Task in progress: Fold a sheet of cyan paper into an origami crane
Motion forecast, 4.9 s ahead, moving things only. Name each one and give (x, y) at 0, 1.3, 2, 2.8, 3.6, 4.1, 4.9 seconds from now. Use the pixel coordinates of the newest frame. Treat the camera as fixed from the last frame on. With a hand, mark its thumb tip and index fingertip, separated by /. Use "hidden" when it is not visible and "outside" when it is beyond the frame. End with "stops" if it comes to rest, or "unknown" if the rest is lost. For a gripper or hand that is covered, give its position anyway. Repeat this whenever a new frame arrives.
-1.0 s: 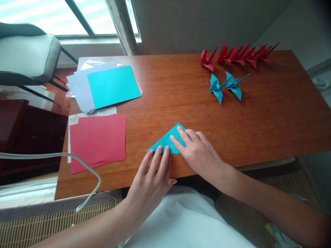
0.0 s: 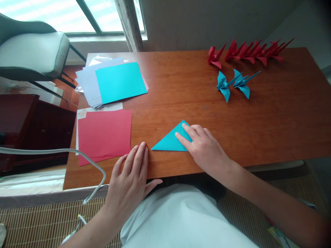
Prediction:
creased cyan origami paper: (179, 139) (183, 137) (182, 137) (184, 137) (182, 143) (184, 132) (184, 133)
left hand: (160, 176)/(149, 148) (194, 170)/(188, 146) (193, 167)/(187, 146) (166, 155)/(172, 153) (166, 150)/(166, 160) (174, 151)/(177, 140) (173, 151)/(176, 139)
right hand: (188, 141)/(178, 134) (191, 138)/(183, 130) (191, 138)/(183, 130) (198, 129)/(195, 118) (194, 157)/(187, 153) (195, 138)/(194, 120) (192, 142)/(184, 133)

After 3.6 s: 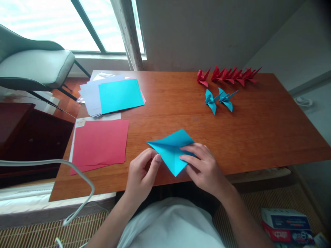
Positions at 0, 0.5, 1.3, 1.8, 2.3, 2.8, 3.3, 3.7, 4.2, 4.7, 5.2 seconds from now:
creased cyan origami paper: (175, 150) (177, 141) (177, 141) (176, 141) (177, 141) (179, 142) (176, 142) (184, 155) (176, 147) (173, 143) (169, 139)
left hand: (160, 157)/(160, 167) (168, 158)/(170, 148) (167, 159)/(170, 147) (166, 160)/(169, 148) (164, 159)/(165, 144) (163, 153)/(159, 137) (159, 151)/(156, 139) (154, 154)/(160, 157) (154, 152)/(160, 152) (154, 153)/(161, 153) (147, 154)/(158, 141)
right hand: (186, 164)/(179, 160) (187, 146)/(186, 130) (185, 150)/(177, 141) (185, 153)/(176, 149) (193, 137)/(197, 123) (198, 132)/(199, 123) (196, 134)/(197, 123) (209, 142)/(209, 147) (197, 142)/(198, 143) (197, 143)/(188, 141) (199, 140)/(190, 131)

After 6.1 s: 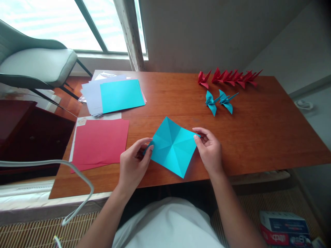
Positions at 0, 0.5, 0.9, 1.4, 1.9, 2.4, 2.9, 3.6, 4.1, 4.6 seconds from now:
creased cyan origami paper: (173, 145) (173, 145) (171, 146) (172, 148) (172, 148) (174, 146) (172, 145) (173, 150) (177, 155) (178, 152)
left hand: (153, 147)/(153, 142) (157, 152)/(156, 144) (156, 152)/(154, 144) (156, 151)/(154, 151) (155, 150)/(154, 151) (151, 148)/(152, 145) (146, 151)/(149, 141) (147, 156)/(159, 149) (164, 163)/(170, 155) (166, 160)/(173, 148)
right hand: (195, 136)/(194, 130) (192, 139)/(191, 132) (190, 141)/(189, 133) (190, 140)/(191, 134) (190, 140)/(192, 135) (197, 136)/(195, 132) (200, 143)/(196, 140) (192, 145)/(188, 138) (183, 140)/(180, 132) (188, 138)/(187, 128)

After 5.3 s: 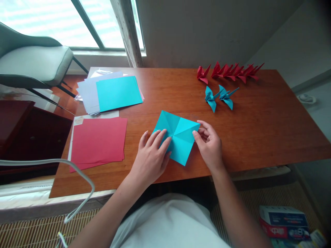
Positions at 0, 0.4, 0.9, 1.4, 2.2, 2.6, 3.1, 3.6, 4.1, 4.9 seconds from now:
creased cyan origami paper: (174, 136) (181, 139) (181, 142) (178, 143) (177, 144) stops
left hand: (169, 151)/(171, 140) (172, 143)/(175, 135) (174, 138)/(174, 124) (173, 132)/(172, 120) (172, 131)/(171, 117) (172, 131)/(172, 117) (172, 131)/(171, 117) (175, 138)/(179, 127) (176, 142)/(178, 127) (177, 141)/(177, 126)
right hand: (193, 133)/(195, 122) (196, 131)/(198, 133) (195, 138)/(200, 146) (195, 139)/(191, 134) (193, 140)/(187, 131) (189, 147)/(177, 142) (185, 149)/(176, 146) (185, 148)/(177, 145) stops

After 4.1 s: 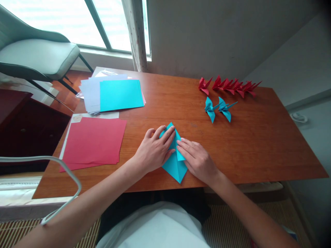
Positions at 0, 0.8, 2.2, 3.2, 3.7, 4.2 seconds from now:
right hand: (185, 155)/(176, 148) (184, 155)/(175, 150) (172, 122)/(174, 123) (179, 137)/(182, 135) (178, 132)/(181, 133) (174, 124)/(176, 125)

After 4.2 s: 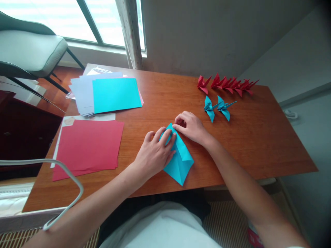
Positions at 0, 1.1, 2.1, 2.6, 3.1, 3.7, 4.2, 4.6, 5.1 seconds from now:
right hand: (174, 125)/(176, 126) (185, 156)/(175, 151) (185, 155)/(174, 151) (183, 156)/(173, 150) (183, 156)/(174, 150) (182, 156)/(174, 150) (181, 161)/(174, 151) (185, 138)/(183, 137) (180, 137)/(182, 138)

